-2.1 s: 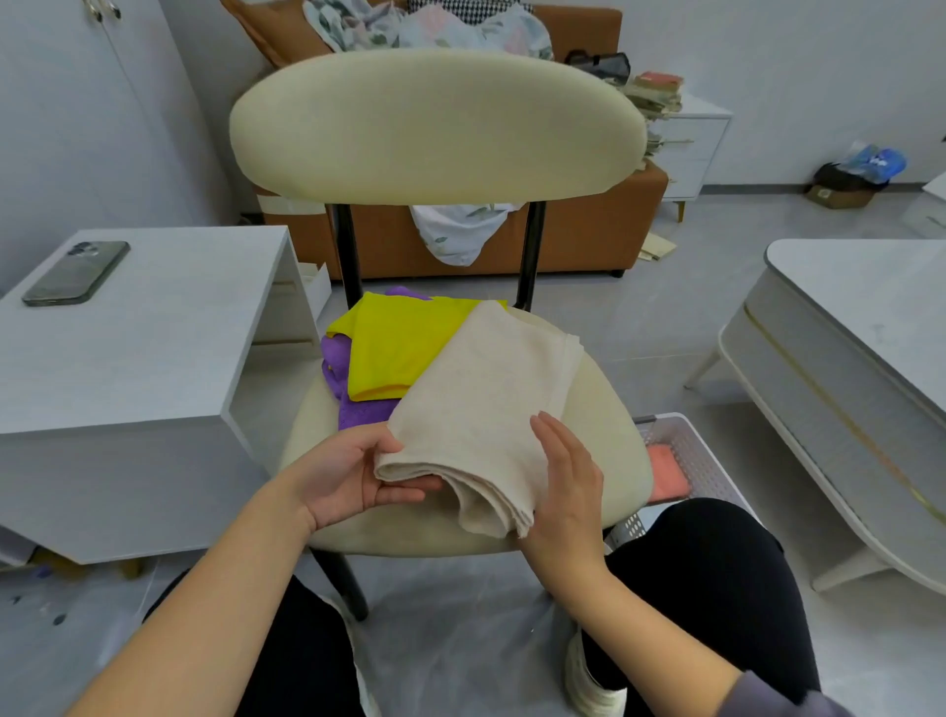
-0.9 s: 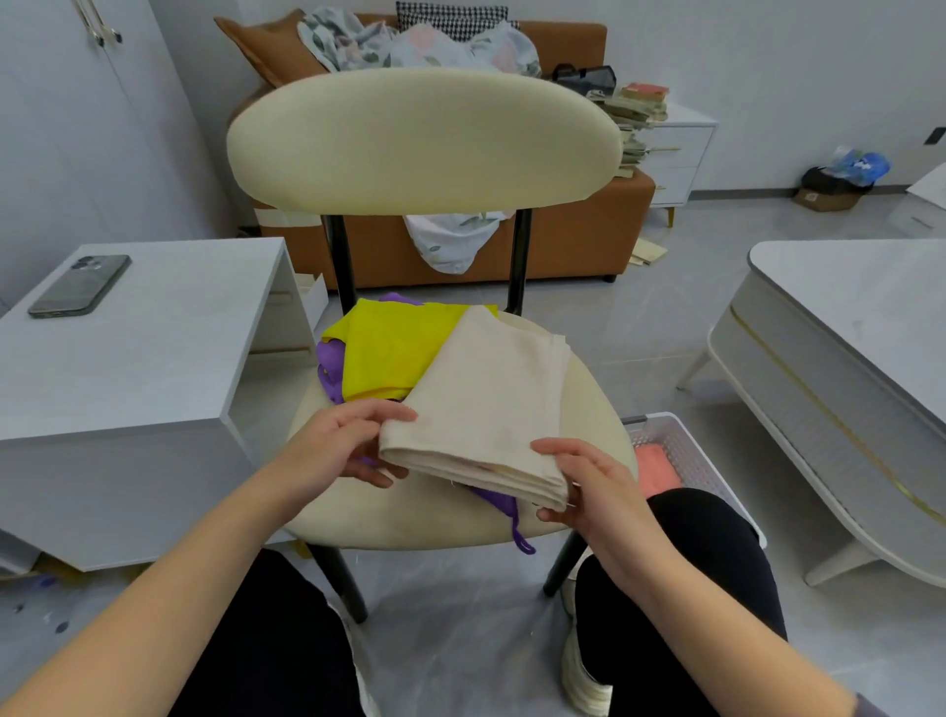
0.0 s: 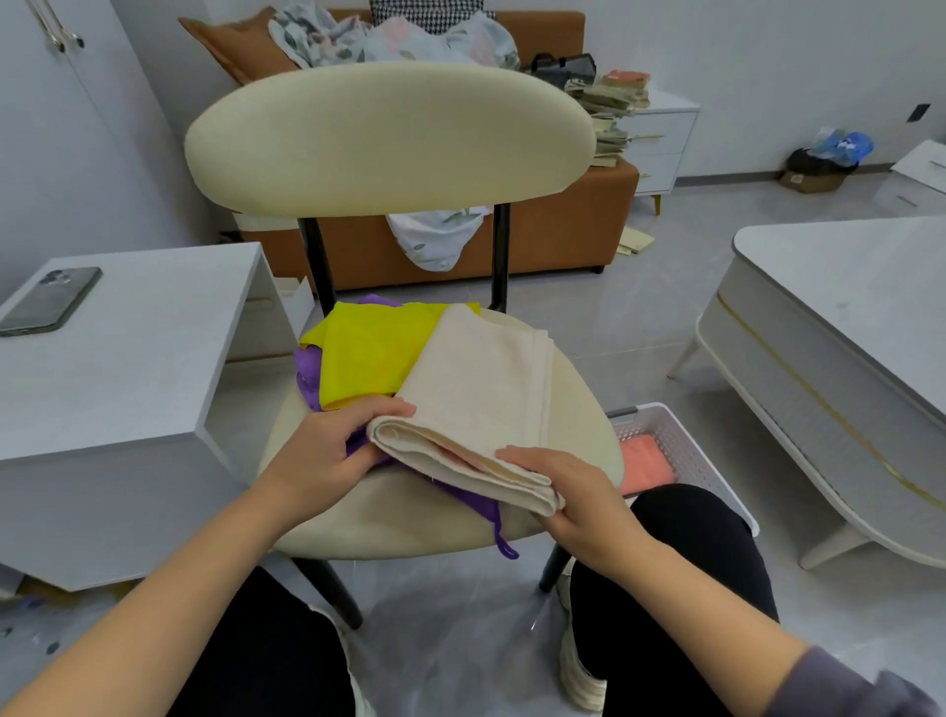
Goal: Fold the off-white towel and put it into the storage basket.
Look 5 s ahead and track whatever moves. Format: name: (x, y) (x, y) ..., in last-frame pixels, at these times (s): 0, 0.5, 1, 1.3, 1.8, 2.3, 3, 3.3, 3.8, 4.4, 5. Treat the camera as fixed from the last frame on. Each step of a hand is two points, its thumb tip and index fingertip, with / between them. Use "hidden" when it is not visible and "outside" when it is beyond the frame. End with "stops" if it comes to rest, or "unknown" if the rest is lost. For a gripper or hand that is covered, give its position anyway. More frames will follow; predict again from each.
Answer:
off-white towel: (476, 402) (502, 407) (497, 403) (499, 400) (495, 400) (494, 400) (505, 367) (514, 375) stops
left hand: (396, 440)/(416, 407) (448, 443)/(459, 456) (438, 396)/(426, 421) (435, 389)/(424, 400) (437, 403)/(442, 404) (420, 441)/(453, 401) (449, 373)/(451, 371) (445, 382)/(467, 354) (459, 344)/(447, 359) (452, 373)/(443, 379) (445, 335)/(445, 342)
right hand: (522, 491)/(498, 450) (566, 455)/(578, 479) (553, 396)/(558, 425) (553, 392)/(561, 413) (551, 409)/(552, 398) (585, 439)/(534, 408) (558, 419)/(550, 387) (569, 393)/(563, 372) (570, 370)/(567, 383) (568, 372)/(588, 351) (586, 362)/(591, 342)

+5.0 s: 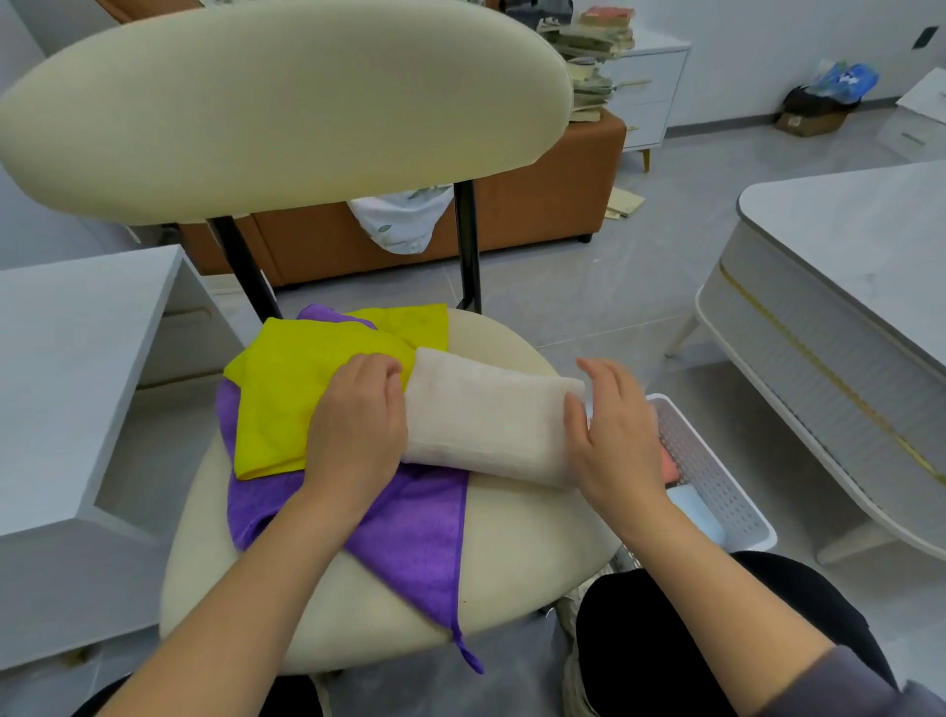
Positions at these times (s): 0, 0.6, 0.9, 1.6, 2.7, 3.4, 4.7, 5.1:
off-white towel: (488, 418) (487, 425) (488, 423) (482, 392) (495, 411) (510, 411) (605, 378) (727, 364)
left hand: (390, 370)/(394, 374) (453, 394)/(431, 351) (430, 401)/(413, 389) (410, 403)/(416, 362) (410, 428)/(405, 439) (451, 482)/(461, 411) (557, 392)/(551, 371) (655, 365)/(691, 356)
right hand: (574, 392)/(580, 360) (520, 426)/(536, 381) (539, 404)/(570, 364) (548, 375)/(505, 402) (539, 403)/(533, 391) (556, 403)/(546, 398) (651, 394)/(615, 382) (718, 385)/(703, 380)

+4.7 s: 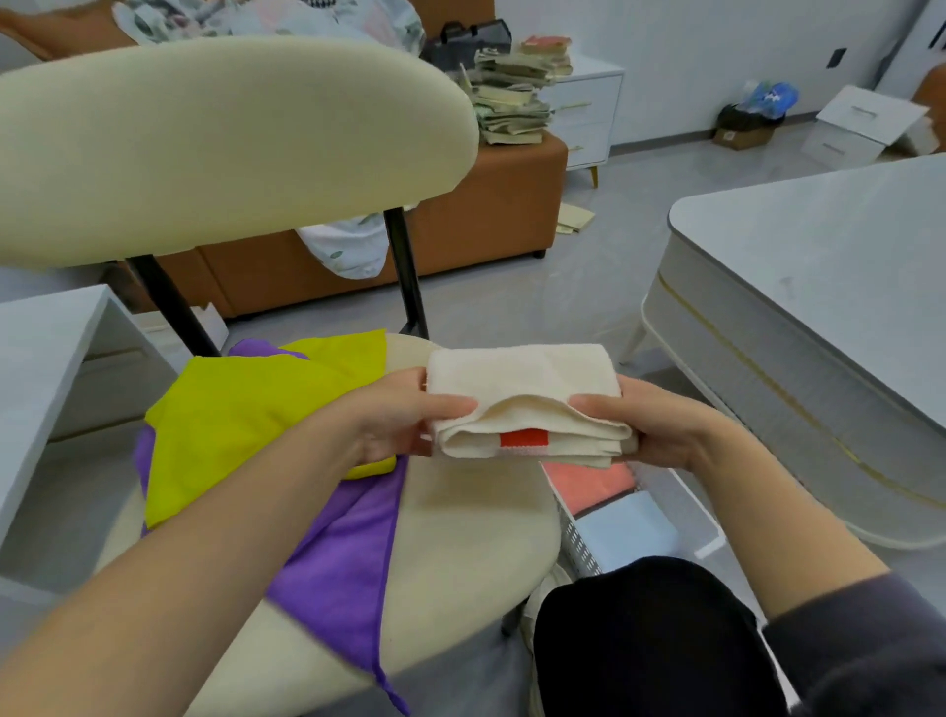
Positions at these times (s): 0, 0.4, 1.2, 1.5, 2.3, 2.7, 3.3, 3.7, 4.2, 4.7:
off-white towel: (526, 396) (651, 371) (666, 419) (659, 408) (597, 461) (595, 457) (578, 458) (571, 463) (572, 464) (585, 453)
left hand: (479, 413)/(479, 392) (575, 380)/(607, 369) (655, 376)/(646, 402) (658, 396)/(653, 393) (576, 441)/(575, 430) (578, 453)/(578, 442) (570, 481)/(557, 443) (566, 491)/(553, 451) (564, 490)/(554, 451) (584, 402)/(574, 399)
right hand: (563, 411)/(540, 399) (646, 393)/(635, 389) (701, 396)/(667, 394) (735, 383)/(670, 388) (586, 468)/(586, 463) (587, 465)/(587, 460) (604, 468)/(593, 446) (584, 459)/(582, 432) (584, 457)/(583, 432) (606, 412)/(602, 388)

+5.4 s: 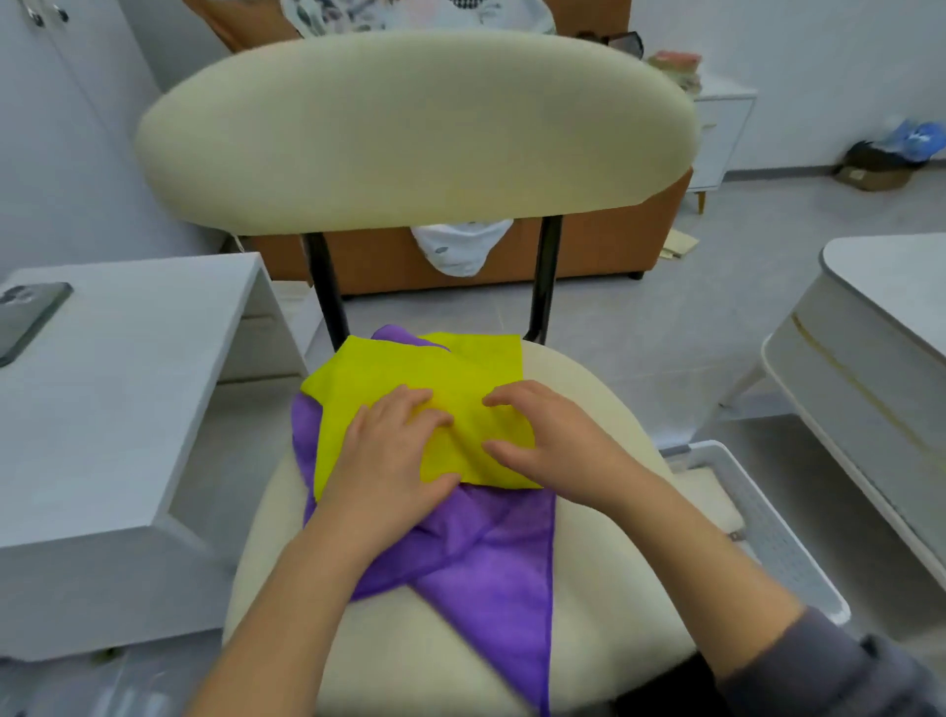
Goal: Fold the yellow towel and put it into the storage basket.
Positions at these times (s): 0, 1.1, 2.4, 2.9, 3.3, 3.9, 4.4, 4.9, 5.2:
yellow towel: (429, 407) (439, 392) (450, 390) (470, 379) (454, 390) (447, 275) (460, 365) (464, 383) (502, 435)
left hand: (463, 479)/(453, 429) (357, 415)/(356, 403) (337, 371)/(345, 365) (483, 384)/(464, 376) (344, 374)/(342, 366) outside outside (302, 225)/(298, 237) (460, 275)/(471, 290)
right hand: (482, 445)/(479, 399) (581, 366)/(559, 360) (594, 336)/(596, 314) (539, 354)/(541, 380) (595, 333)/(591, 323) (863, 56)/(840, 65) (936, 49)/(913, 41) (663, 222)/(642, 241) (538, 262)/(521, 275)

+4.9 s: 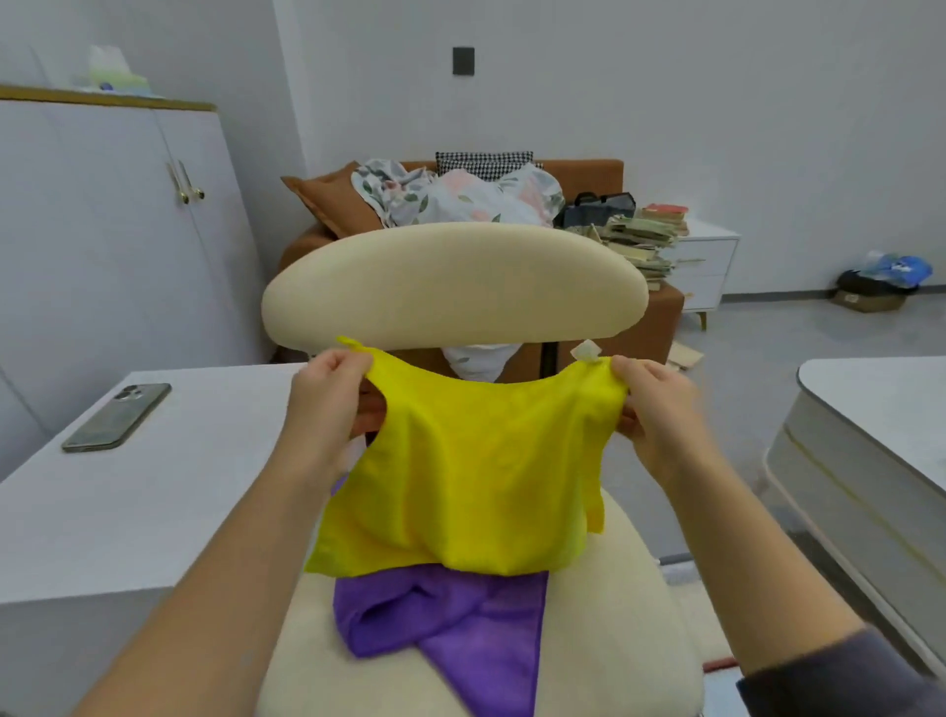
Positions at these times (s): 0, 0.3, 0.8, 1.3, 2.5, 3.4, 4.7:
yellow towel: (473, 473) (501, 508) (483, 515) (477, 518) (498, 511) (515, 417) (494, 523)
left hand: (370, 358)/(368, 367) (469, 392)/(476, 402) (470, 412)/(483, 419) (457, 422)/(486, 436) (464, 460)/(483, 417) (424, 320)/(413, 310) (416, 366)/(408, 379)
right hand: (608, 359)/(595, 372) (523, 384)/(511, 392) (493, 405)/(478, 426) (484, 438)/(465, 419) (519, 413)/(501, 410) (644, 301)/(626, 292) (558, 370)/(565, 389)

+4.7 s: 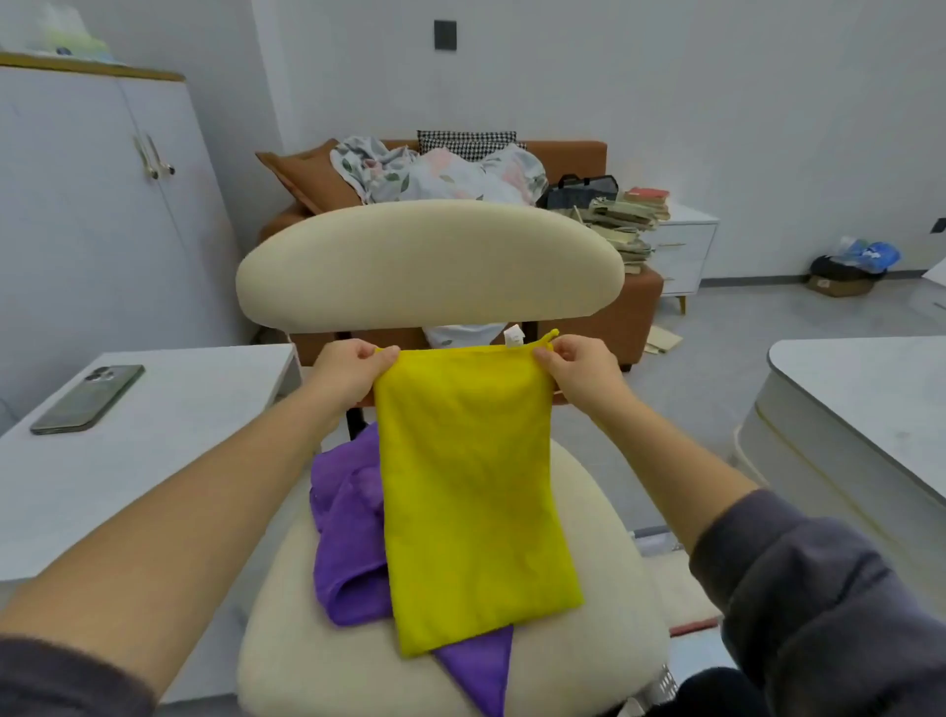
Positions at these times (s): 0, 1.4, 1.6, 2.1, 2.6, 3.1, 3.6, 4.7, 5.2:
yellow towel: (473, 495) (476, 532) (477, 535) (479, 538) (454, 546) (449, 547) (469, 546) (452, 502) (454, 498)
left hand: (394, 342)/(386, 356) (435, 606)/(421, 595) (444, 622)/(421, 607) (387, 507)/(389, 472) (370, 492)/(390, 493) (401, 492)/(386, 506) (448, 459)/(450, 450) (418, 459)/(419, 445) (418, 456)/(417, 435)
right hand: (535, 346)/(541, 364) (585, 550)/(565, 546) (606, 552)/(560, 549) (565, 497)/(547, 471) (473, 512)/(480, 462) (469, 514)/(478, 462) (505, 487)/(514, 447) (518, 440)/(481, 465) (515, 446)/(487, 445)

